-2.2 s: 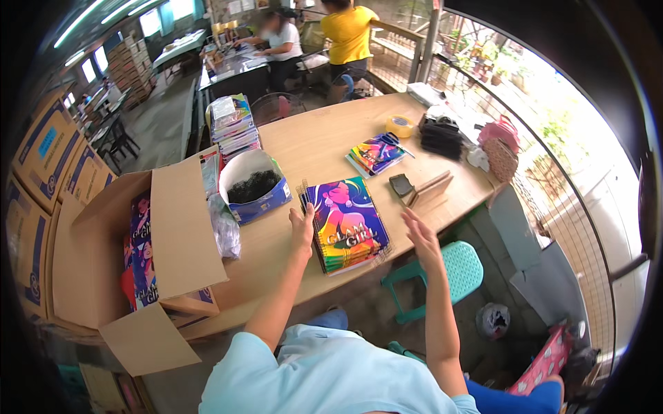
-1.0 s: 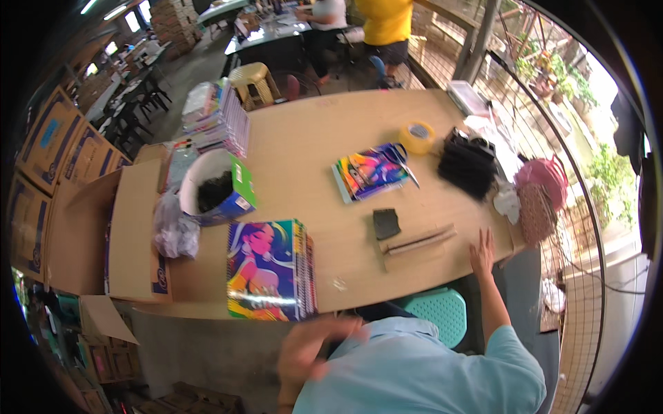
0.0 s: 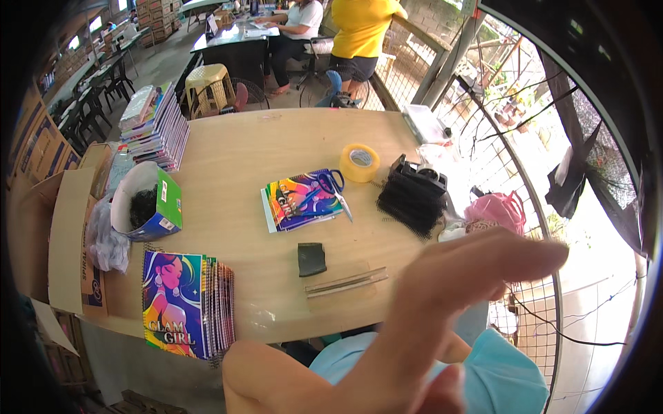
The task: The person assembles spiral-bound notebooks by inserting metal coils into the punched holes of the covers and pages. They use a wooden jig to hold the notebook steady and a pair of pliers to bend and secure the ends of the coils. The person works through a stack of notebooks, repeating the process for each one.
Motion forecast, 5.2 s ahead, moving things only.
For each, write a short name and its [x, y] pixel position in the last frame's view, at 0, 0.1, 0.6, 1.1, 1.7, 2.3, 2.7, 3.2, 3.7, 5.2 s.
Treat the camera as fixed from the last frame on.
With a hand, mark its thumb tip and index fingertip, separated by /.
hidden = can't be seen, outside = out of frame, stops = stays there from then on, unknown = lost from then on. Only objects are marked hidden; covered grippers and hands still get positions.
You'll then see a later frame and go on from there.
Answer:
blue-handled scissors: [336, 190] [336, 190] [336, 190] [336, 190] [332, 189] [423, 256] [437, 261] stops
colorful Glam Girl notebook: [304, 198] [304, 198] [304, 198] [304, 198] [297, 195] [299, 191] [299, 191] [260, 192] [323, 263] [343, 274]
blue-handled pliers: [308, 201] [308, 201] [308, 201] [308, 201] [308, 201] [308, 201] [308, 201] [344, 198] [335, 192] [335, 192]
left hand: [450, 372]/[457, 231] [430, 360]/[412, 219] [285, 301]/[270, 289] [261, 283]/[249, 276] [270, 197]/[258, 201] [272, 194]/[259, 196] [273, 194]/[259, 188] [235, 204]/[226, 200] [299, 281]/[279, 263] [330, 289]/[290, 275]
right hand: [399, 277]/[419, 260] [394, 278]/[413, 260] [400, 289]/[417, 270] [398, 279]/[408, 256] [334, 213]/[337, 191] [442, 261]/[437, 253] [363, 239]/[359, 228] [324, 199]/[324, 178] [354, 269]/[348, 263] [402, 218]/[401, 215]

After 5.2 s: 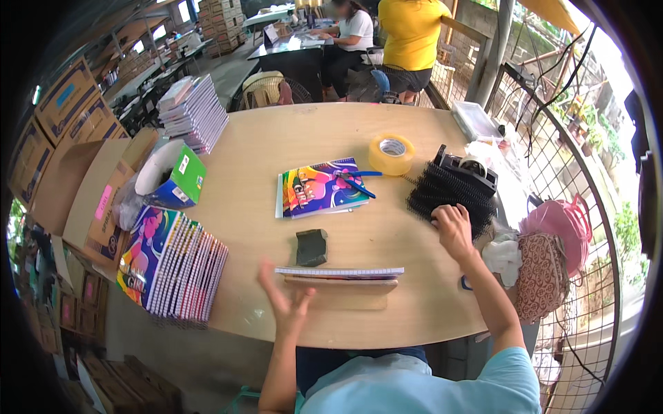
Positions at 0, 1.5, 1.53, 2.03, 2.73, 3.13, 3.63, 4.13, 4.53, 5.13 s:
colorful Glam Girl notebook: [340, 274] [335, 271] [334, 271] [336, 272] [346, 270] [350, 276] [364, 272] [367, 274] [370, 274] [374, 268]
dark rubber pad: [312, 247] [312, 247] [312, 247] [312, 247] [413, 247] [423, 262] [397, 248] [423, 249] [418, 251] [411, 259]
black spiral coil: [440, 215] [431, 268] [430, 268] [430, 281] [441, 288] [434, 275] [428, 276] [436, 280] [431, 283] [432, 271]
left hand: [316, 289]/[275, 262] [384, 274]/[388, 267] [385, 274]/[388, 266] [398, 280]/[399, 267] [411, 285]/[407, 273] [371, 276]/[368, 269] [362, 272]/[348, 256] [373, 277]/[344, 262] [384, 279]/[349, 264] [380, 268]/[347, 258]
right hand: [438, 220]/[437, 216] [406, 271]/[406, 262] [405, 271]/[404, 262] [377, 225]/[364, 212] [412, 245]/[401, 237] [434, 253]/[410, 254] [401, 250]/[398, 248] [412, 244]/[406, 246] [422, 247]/[416, 244] [411, 249]/[406, 251]

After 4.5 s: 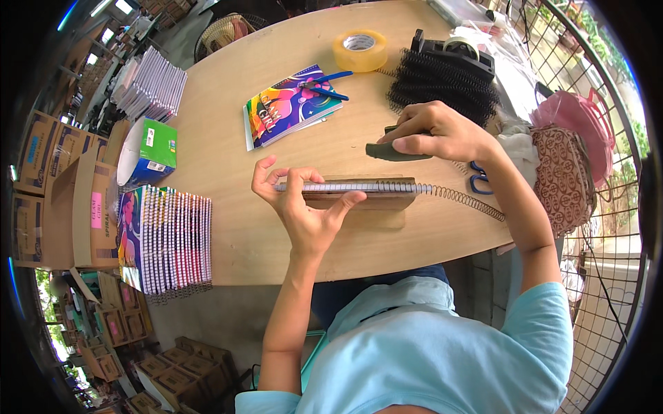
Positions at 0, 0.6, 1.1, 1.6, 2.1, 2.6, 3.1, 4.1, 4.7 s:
colorful Glam Girl notebook: [348, 189] [353, 181] [366, 182] [364, 186] [362, 177] [364, 180] [366, 184] [356, 185] [354, 189]
blue-handled pliers: [324, 86] [324, 86] [324, 86] [324, 86] [324, 86] [324, 86] [324, 88] [291, 160] [293, 165]
dark rubber pad: [398, 150] [394, 161] [391, 144] [359, 163] [341, 153] [326, 147] [348, 147] stops
black spiral coil: [427, 189] [429, 174] [431, 176] [409, 183] [386, 171] [374, 173] [374, 179] [361, 183] [358, 181]
left hand: [365, 192]/[318, 183] [359, 179]/[316, 176] [338, 176]/[317, 172] [320, 175]/[311, 169] [306, 177]/[292, 168] [303, 178]/[280, 157] [311, 181]/[301, 167] [315, 176]/[303, 165] [317, 176]/[297, 152]
right hand: [403, 144]/[400, 142] [395, 149]/[394, 154] [382, 144]/[372, 154] [364, 137]/[365, 152] [338, 147]/[343, 151] [311, 143]/[324, 148] [320, 103]/[318, 74] [310, 164]/[285, 148] [316, 168]/[300, 159]

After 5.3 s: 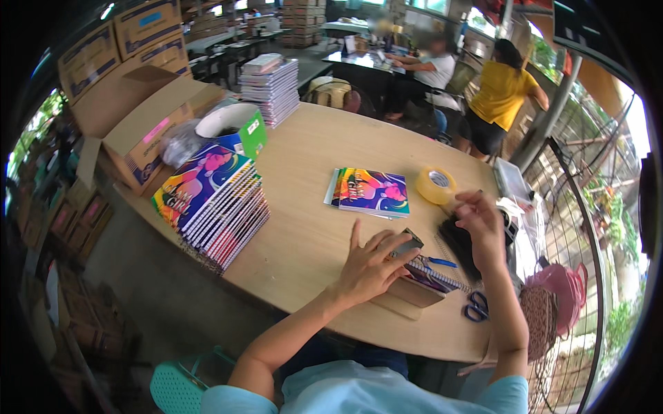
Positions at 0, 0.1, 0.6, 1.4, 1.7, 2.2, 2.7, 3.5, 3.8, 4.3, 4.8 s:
colorful Glam Girl notebook: [420, 274] [415, 272] [400, 263] [198, 166] [203, 169] [208, 177] stops
colorful Glam Girl notebook: [372, 191] [372, 191] [372, 191] [372, 191] [372, 191] [364, 190] [358, 189] [334, 216] [373, 245] [379, 264] [394, 259]
black spiral coil: [429, 272] [423, 269] [407, 259] hidden hidden hidden hidden hidden hidden hidden hidden
black spiral coil: hidden hidden [455, 271] [455, 271] [455, 271] [455, 271] [455, 271] [455, 271] [455, 271] [455, 271] [458, 258]
slotted wooden jig: [408, 296] [408, 296] [408, 296] [391, 285] [387, 281] [388, 273] [389, 275] [398, 277] stops
left hand: [405, 270]/[416, 246] [407, 274]/[422, 252] [358, 239]/[355, 234] [253, 140]/[250, 140] [265, 141]/[271, 125] [341, 196]/[325, 190] [334, 193]/[320, 187] [309, 222]/[305, 207] [342, 246]/[341, 226] [335, 267]/[325, 243] [405, 283]/[398, 253]
right hand: [454, 224]/[455, 210] [455, 241]/[445, 200] [445, 407]/[457, 400] [422, 299]/[426, 276] [415, 296]/[417, 272] [410, 298]/[416, 270] [405, 302]/[415, 268] [377, 236]/[379, 225] [409, 268]/[414, 254] [419, 292]/[416, 253] [448, 246]/[447, 236]

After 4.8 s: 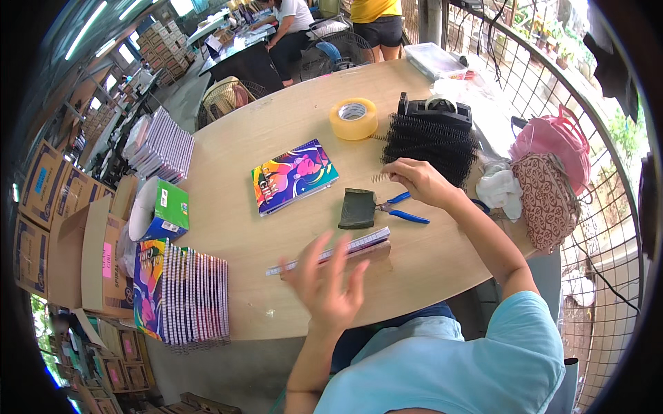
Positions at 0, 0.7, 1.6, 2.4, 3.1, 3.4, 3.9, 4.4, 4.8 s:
colorful Glam Girl notebook: [329, 254] [326, 259] [326, 262] [328, 257] [329, 257] [335, 256] [349, 252] stops
dark rubber pad: [357, 208] [357, 208] [357, 208] [372, 191] [382, 222] [379, 208] [375, 230] [349, 217] [338, 223]
black spiral coil: [414, 184] [430, 228] [429, 239] [431, 229] [426, 235] [425, 239] [417, 236] [400, 232] [389, 231]
left hand: [361, 266]/[328, 247] [374, 243]/[374, 237] [379, 250]/[374, 241] [396, 250]/[381, 237] [363, 249]/[352, 240] [349, 253]/[324, 244] [341, 251]/[310, 250] [342, 250]/[311, 245] [341, 249]/[306, 238]
right hand: [396, 179]/[387, 170] [398, 235]/[392, 231] [389, 249]/[389, 236] [374, 196]/[359, 181] [386, 226]/[374, 216] [382, 220]/[366, 221] [377, 218]/[366, 221] [353, 218]/[353, 212] [337, 228]/[340, 220]

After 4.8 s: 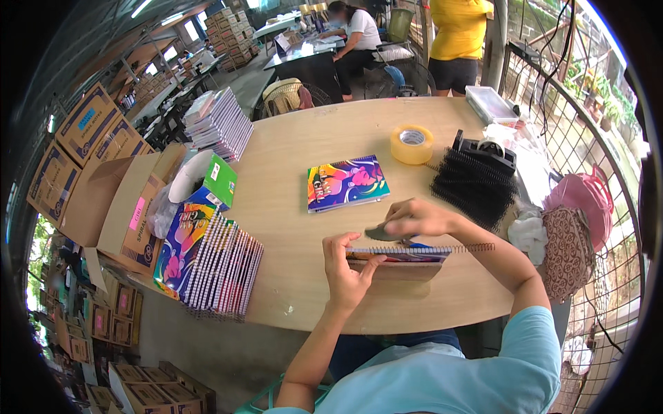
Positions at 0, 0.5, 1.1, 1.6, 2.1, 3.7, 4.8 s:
blue-handled pliers: [415, 245] [415, 245] [415, 245] [415, 245] [416, 240] [342, 227] [439, 230]
dark rubber pad: [388, 232] [375, 240] [374, 221] [355, 231] [357, 242] stops
black spiral coil: [430, 249] [411, 260] [405, 253] [402, 249] [397, 255] [405, 252] [399, 250]
left hand: [385, 255]/[357, 238] [344, 252]/[336, 245] [349, 257]/[323, 233] [345, 255]/[320, 231] [349, 258]/[340, 245] [358, 249]/[338, 224] [377, 257]/[350, 228]
right hand: [387, 236]/[387, 232] [373, 237]/[371, 233] [372, 230]/[371, 216] [354, 230]/[360, 226] [427, 256]/[420, 230] [365, 234]/[353, 225] [443, 232]/[443, 217]

